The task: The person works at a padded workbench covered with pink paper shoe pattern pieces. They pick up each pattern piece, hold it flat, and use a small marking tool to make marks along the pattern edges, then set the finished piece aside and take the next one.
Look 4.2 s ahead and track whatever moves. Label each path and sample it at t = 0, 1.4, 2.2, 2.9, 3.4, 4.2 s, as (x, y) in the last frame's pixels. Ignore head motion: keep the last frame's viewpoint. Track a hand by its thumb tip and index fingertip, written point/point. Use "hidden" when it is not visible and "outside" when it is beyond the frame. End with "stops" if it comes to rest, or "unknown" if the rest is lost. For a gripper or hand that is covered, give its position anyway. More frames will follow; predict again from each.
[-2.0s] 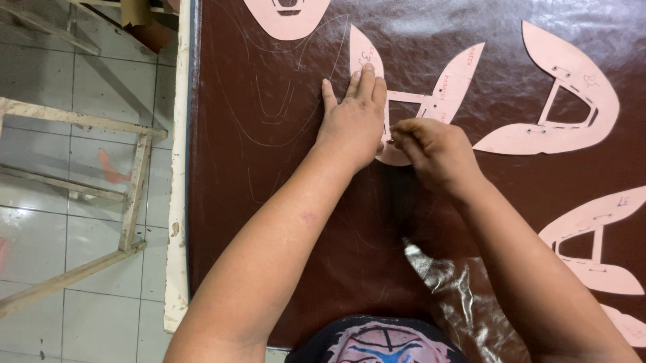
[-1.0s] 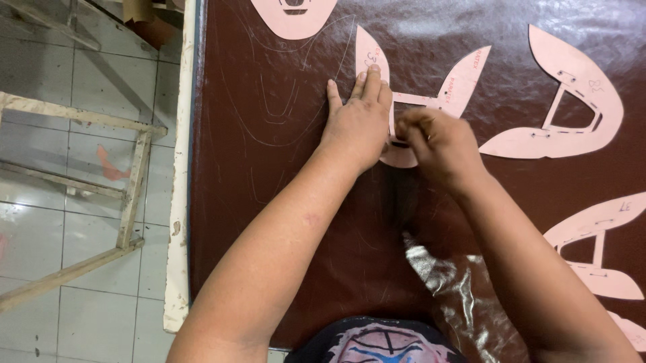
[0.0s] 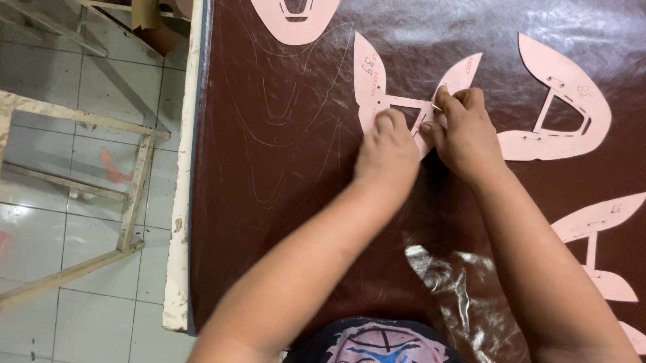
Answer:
pink paper shoe pattern marked 39: (409, 109) (393, 107) (389, 106) (408, 109) (385, 132) (376, 180)
thin marking tool: (437, 108) (394, 87) (436, 100) (471, 110) (433, 122) hidden
left hand: (400, 142)/(390, 120) (411, 167)/(402, 141) (414, 183)/(415, 157) (391, 154)/(382, 126) (402, 215)/(393, 174) (386, 248)/(341, 190)
right hand: (425, 127)/(439, 89) (392, 88)/(388, 85) (369, 141)/(369, 139) (480, 115)/(472, 99) (403, 143)/(436, 108) (408, 182)/(414, 166)

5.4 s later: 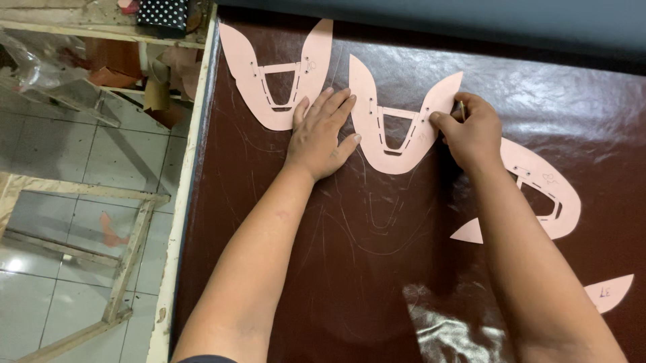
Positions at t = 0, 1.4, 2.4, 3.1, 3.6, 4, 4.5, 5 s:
pink paper shoe pattern marked 39: (398, 119) (397, 119) (396, 120) (396, 120) (401, 119) (364, 113) (388, 112) (393, 113)
thin marking tool: (462, 110) (466, 113) (465, 115) (463, 116) (402, 117) (352, 118) (345, 56) (352, 50)
left hand: (358, 138)/(352, 97) (358, 139)/(349, 100) (359, 138)/(349, 103) (364, 141)/(364, 105) (383, 133)/(364, 100) (394, 139)/(391, 109) (384, 136)/(381, 110) (381, 138)/(379, 118)
right hand: (437, 117)/(459, 97) (440, 121)/(455, 95) (439, 120)/(453, 96) (438, 123)/(454, 98) (439, 83)/(444, 80) (350, 109)/(352, 106) (341, 51)/(344, 50) (358, 36)/(357, 42)

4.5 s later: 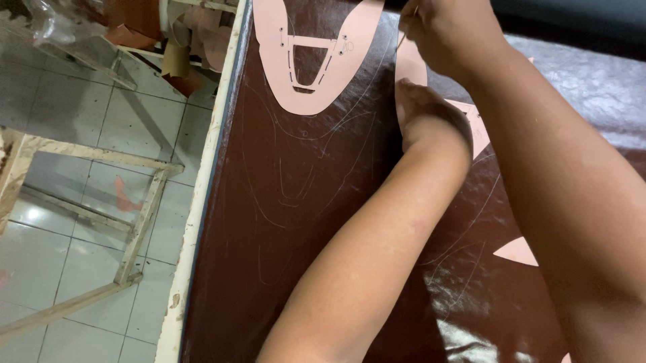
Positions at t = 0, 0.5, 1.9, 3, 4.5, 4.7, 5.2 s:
pink paper shoe pattern marked 39: (444, 103) (450, 105) (452, 113) stops
thin marking tool: (407, 30) (415, 24) (478, 136) (528, 58) (530, 108) (522, 122) (467, 177)
left hand: (435, 131)/(434, 100) (432, 133)/(431, 109) (415, 133)/(415, 126) (417, 137)/(416, 121) (417, 136)/(416, 121) (417, 136)/(416, 121) (418, 129)/(420, 114)
right hand: (403, 24)/(406, 23) (427, 6)/(423, 14) (474, 135)/(477, 136) (507, 63)/(507, 69) (516, 110)/(515, 112) (508, 124)/(507, 124) (455, 179)/(456, 174)

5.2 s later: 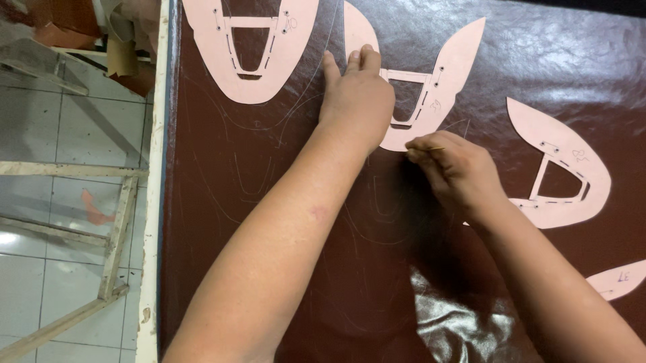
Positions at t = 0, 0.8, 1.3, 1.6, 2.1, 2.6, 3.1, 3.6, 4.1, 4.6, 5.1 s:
thin marking tool: (426, 149) (448, 96) (480, 62) (463, 64) (468, 71) (448, 92) (435, 116) (404, 117) (399, 115) (399, 96) (461, 77)
left hand: (374, 104)/(375, 88) (366, 113)/(366, 113) (368, 112)/(368, 109) (368, 113)/(369, 103) (368, 115)/(369, 108) (369, 114)/(370, 104) (367, 115)/(368, 107) (369, 114)/(369, 111) (364, 111)/(367, 111) (372, 113)/(370, 108) (392, 124)/(381, 109)
right hand: (415, 153)/(415, 147) (447, 110)/(445, 97) (473, 61)/(468, 60) (464, 59)/(462, 63) (458, 68)/(459, 73) (437, 95)/(440, 95) (429, 121)/(432, 118) (398, 120)/(399, 113) (399, 116)/(399, 109) (396, 98)/(396, 94) (454, 74)/(442, 65)

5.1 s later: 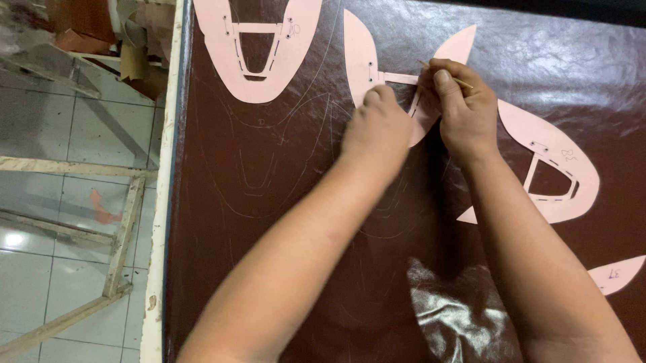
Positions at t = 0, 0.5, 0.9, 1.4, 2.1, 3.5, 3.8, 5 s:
pink paper shoe pattern marked 39: (402, 81) (388, 84) (392, 79) (394, 77) (379, 95) (327, 197) stops
thin marking tool: (449, 77) (392, 68) (385, 55) (375, 107) (363, 75) outside outside outside
left hand: (386, 122)/(376, 107) (392, 125)/(385, 96) (397, 131)/(390, 100) (406, 142)/(400, 111) (407, 144)/(401, 112) outside outside/(303, 352) outside
right hand: (442, 74)/(432, 66) (390, 70)/(391, 66) (383, 53)/(385, 49) (376, 127)/(370, 122) (355, 82)/(352, 79) outside outside outside

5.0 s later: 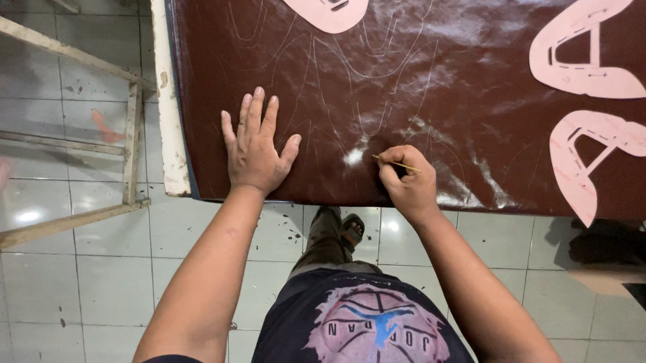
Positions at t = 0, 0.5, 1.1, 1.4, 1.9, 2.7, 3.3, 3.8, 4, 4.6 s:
thin marking tool: (398, 164) (408, 146) (401, 62) (415, 38) outside outside outside (527, 73) (578, 137) hidden
pink paper shoe pattern: (598, 158) (598, 158) (598, 158) (598, 158) (598, 158) (598, 158) (598, 158) (598, 158) (592, 140) (606, 143)
left hand: (297, 138)/(273, 100) (294, 135)/(270, 96) (291, 125)/(267, 84) (289, 120)/(267, 78) (295, 114)/(272, 71) (297, 107)/(274, 61) (298, 108)/(275, 64) (300, 116)/(276, 72) (299, 125)/(276, 81) (299, 148)/(279, 111)
right hand: (385, 164)/(385, 159) (391, 146)/(392, 142) (385, 61)/(387, 57) (396, 37)/(398, 32) outside outside outside (517, 73)/(516, 57) (554, 143)/(578, 124) (572, 194)/(599, 173)

